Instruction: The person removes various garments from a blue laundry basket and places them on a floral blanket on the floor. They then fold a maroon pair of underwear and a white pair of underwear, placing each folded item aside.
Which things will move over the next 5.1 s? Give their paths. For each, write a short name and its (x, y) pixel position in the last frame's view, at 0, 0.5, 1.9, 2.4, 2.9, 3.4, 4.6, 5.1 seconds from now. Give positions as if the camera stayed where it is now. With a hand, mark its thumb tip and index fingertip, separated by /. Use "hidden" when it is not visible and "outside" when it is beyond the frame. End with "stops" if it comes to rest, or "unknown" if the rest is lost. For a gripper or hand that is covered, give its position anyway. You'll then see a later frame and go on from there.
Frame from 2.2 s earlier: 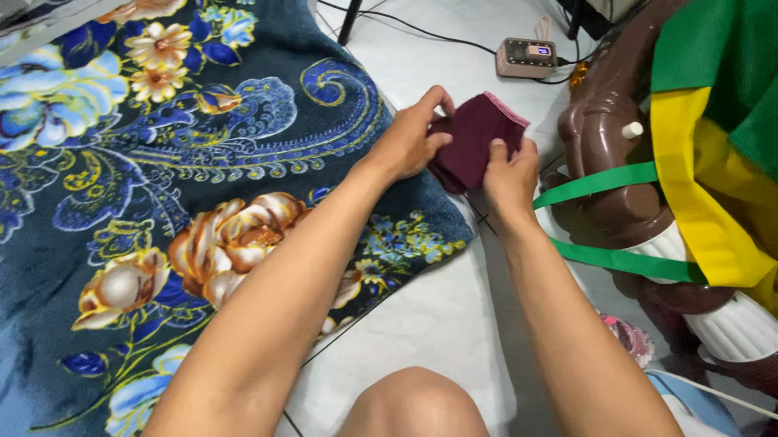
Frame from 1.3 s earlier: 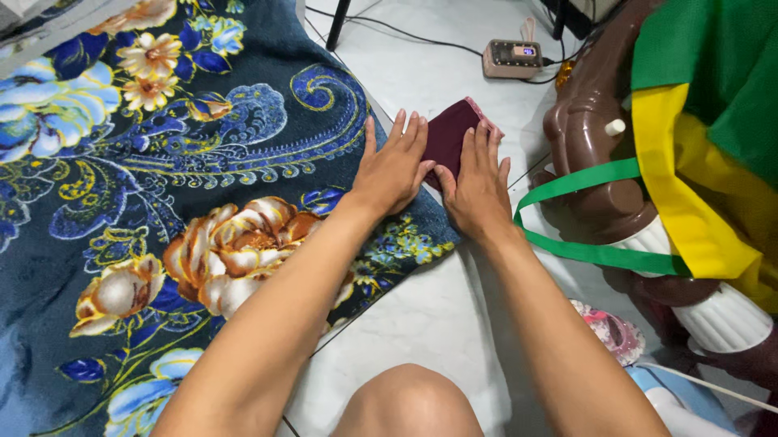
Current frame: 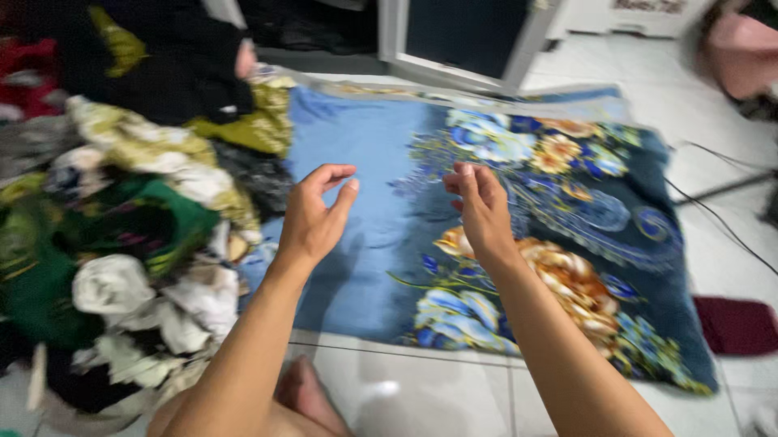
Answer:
small white tank top: (112, 286) (112, 286) (117, 301) (107, 286) (58, 185) (361, 163) (437, 234) (438, 247)
left hand: (356, 182)/(352, 168) (205, 177)/(200, 168) (58, 294)/(50, 271) (66, 295)/(45, 268) (4, 226)/outside (317, 180)/(289, 134) (433, 239)/(432, 234) (422, 237)/(426, 230)
right hand: (467, 169)/(453, 168) (271, 174)/(274, 180) (95, 280)/(101, 272) (62, 262)/(51, 249) (97, 139)/(76, 117) (396, 156)/(398, 154) (472, 241)/(473, 230) (481, 239)/(486, 228)

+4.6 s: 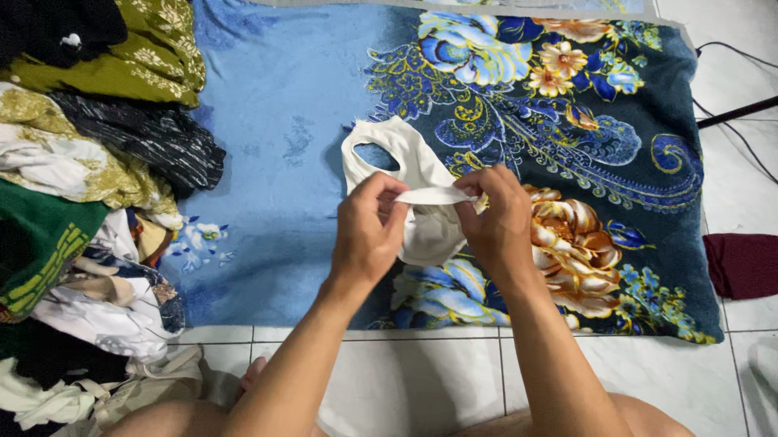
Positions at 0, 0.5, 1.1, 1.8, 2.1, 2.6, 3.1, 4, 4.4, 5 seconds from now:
small white tank top: (413, 188) (416, 206) (399, 178) (403, 169) (413, 173) (443, 113) (454, 79) (458, 65) outside (438, 134)
left hand: (408, 202)/(406, 194) (393, 203)/(398, 193) (322, 158)/(323, 142) (313, 154)/(322, 144) (321, 144)/(332, 138) (338, 77)/(325, 74) (344, 5)/outside outside outside (388, 156)/(381, 151)
right hand: (460, 200)/(462, 187) (472, 194)/(479, 180) (484, 191)/(491, 180) (503, 177)/(497, 178) (517, 161)/(500, 152) (553, 83)/(568, 72) (594, 12)/outside outside (586, 28)/(588, 4) (487, 155)/(493, 154)

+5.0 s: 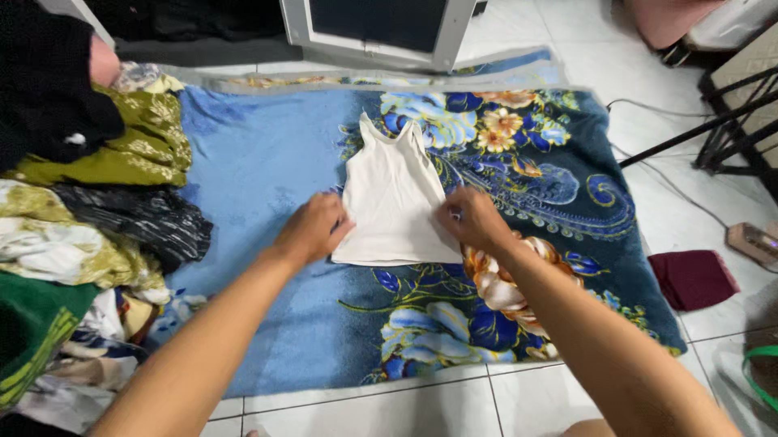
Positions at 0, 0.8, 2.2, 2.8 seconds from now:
left hand: (352, 225)/(346, 221) (392, 215)/(391, 157) (417, 191)/(406, 139) (409, 182)/(398, 132)
right hand: (439, 213)/(445, 212) (421, 139)/(422, 130) (425, 118)/(427, 113) (427, 123)/(424, 114)

